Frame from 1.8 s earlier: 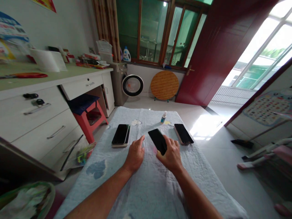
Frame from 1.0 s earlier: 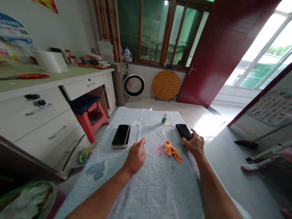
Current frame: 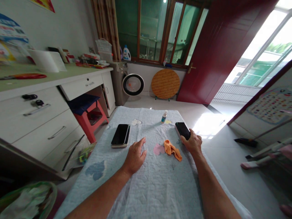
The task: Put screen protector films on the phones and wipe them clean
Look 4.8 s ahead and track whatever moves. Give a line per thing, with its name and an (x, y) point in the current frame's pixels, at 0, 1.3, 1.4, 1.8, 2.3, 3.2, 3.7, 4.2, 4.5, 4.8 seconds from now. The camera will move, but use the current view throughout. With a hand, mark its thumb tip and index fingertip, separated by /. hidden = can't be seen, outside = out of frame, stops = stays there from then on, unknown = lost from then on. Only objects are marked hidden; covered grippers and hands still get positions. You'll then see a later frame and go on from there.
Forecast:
black smartphone: (120, 134) (121, 134) (121, 134) (121, 132) (125, 131) (147, 146) (148, 147) (153, 145) stops
orange cleaning cloth: (172, 150) (172, 150) (172, 150) hidden hidden (167, 146) (168, 146) (159, 144) (153, 150) (154, 146)
left hand: (144, 151)/(146, 139) (125, 138)/(114, 130) (125, 138)/(114, 130) (124, 137)/(115, 129) (121, 133)/(123, 126) (144, 149)/(145, 140) (141, 158)/(147, 143) (151, 156)/(151, 146) stops
right hand: (182, 136)/(190, 129) (161, 148)/(159, 144) (161, 148)/(159, 144) (161, 148)/(159, 145) (162, 149)/(158, 145) (166, 149)/(165, 145) (171, 152)/(166, 147) (164, 148)/(157, 143) (155, 153)/(151, 149) (158, 147)/(153, 148)

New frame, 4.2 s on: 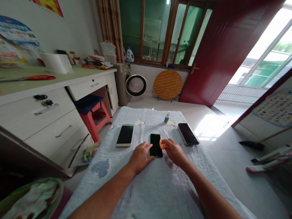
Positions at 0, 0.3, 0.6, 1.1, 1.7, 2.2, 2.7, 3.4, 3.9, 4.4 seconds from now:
orange cleaning cloth: (162, 144) (157, 150) (157, 146) (157, 137) (156, 150) (158, 139) (153, 133) (158, 133) (153, 133) hidden
right hand: (167, 148)/(160, 143) (158, 153)/(154, 149) (161, 148)/(156, 148) (158, 138)/(157, 138) (156, 150)/(156, 155) (159, 139)/(158, 143) (153, 132)/(153, 135) (158, 132)/(158, 135) (154, 133)/(153, 135) (157, 133)/(157, 135)

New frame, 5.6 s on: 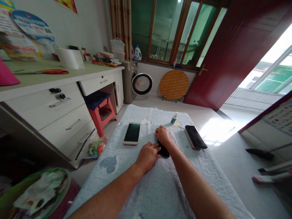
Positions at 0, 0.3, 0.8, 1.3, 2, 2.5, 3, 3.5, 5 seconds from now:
orange cleaning cloth: (156, 133) (163, 133) (160, 131) (165, 133) (158, 133) (158, 141) (159, 152) (163, 135) (160, 141)
left hand: (160, 156)/(162, 149) (160, 156)/(162, 149) (160, 156)/(162, 149) (160, 156)/(161, 149) (160, 156)/(162, 149) (159, 155)/(158, 138) (160, 155)/(161, 146) stops
right hand: (158, 132)/(156, 134) (164, 133)/(162, 134) (161, 131)/(159, 133) (166, 133)/(164, 134) (159, 132)/(157, 132) (159, 143)/(157, 147) (162, 151)/(160, 155) (162, 134)/(161, 136) (162, 141)/(160, 143)

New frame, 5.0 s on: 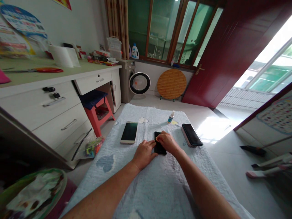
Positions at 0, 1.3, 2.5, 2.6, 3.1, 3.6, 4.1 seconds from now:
orange cleaning cloth: (157, 139) hidden (165, 151) (163, 152) (163, 138) hidden hidden
right hand: (159, 139)/(157, 142) (157, 152)/(155, 156) (165, 151)/(165, 156) (164, 152)/(163, 157) (163, 138)/(162, 141) (160, 130)/(159, 132) (159, 131)/(158, 133)

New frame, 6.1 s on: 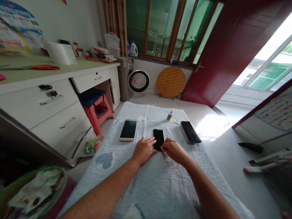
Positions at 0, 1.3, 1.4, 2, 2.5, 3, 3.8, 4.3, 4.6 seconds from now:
orange cleaning cloth: (162, 148) (157, 147) (159, 150) (160, 130) (163, 139) (165, 150) (162, 128) (153, 127) (153, 128)
right hand: (164, 149)/(163, 154) (159, 148)/(157, 151) (160, 150)/(159, 153) (161, 130)/(159, 131) (163, 138)/(162, 139) (165, 149)/(163, 151) (163, 128)/(162, 129) (154, 127)/(153, 125) (154, 128)/(153, 128)

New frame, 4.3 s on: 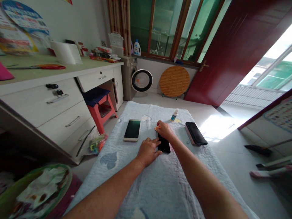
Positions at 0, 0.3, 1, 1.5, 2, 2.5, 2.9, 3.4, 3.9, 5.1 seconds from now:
orange cleaning cloth: (157, 128) (157, 128) (161, 128) (165, 128) (170, 141) (169, 154) (168, 135) (160, 128) (157, 133) hidden
right hand: (158, 128)/(157, 125) (158, 128)/(157, 129) (162, 129)/(160, 130) (165, 129)/(164, 130) (171, 141)/(169, 142) (170, 152)/(169, 155) (168, 135)/(167, 138) (161, 128)/(159, 129) (157, 134)/(157, 136) (162, 145)/(160, 149)

